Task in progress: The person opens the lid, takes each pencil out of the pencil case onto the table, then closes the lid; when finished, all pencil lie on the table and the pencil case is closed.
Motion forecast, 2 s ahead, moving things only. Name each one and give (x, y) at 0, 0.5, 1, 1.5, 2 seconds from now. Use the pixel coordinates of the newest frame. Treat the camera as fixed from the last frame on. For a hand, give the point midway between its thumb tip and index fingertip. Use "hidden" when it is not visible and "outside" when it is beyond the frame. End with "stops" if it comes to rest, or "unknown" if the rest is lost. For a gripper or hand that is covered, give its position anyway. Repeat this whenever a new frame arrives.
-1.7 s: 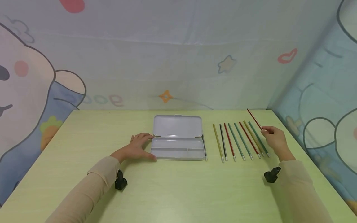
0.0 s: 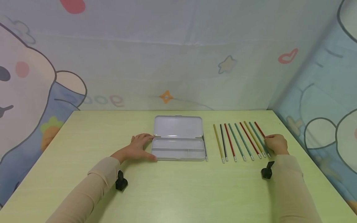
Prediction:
right hand: (260, 138) (259, 138) (259, 138) (259, 136) (254, 129)

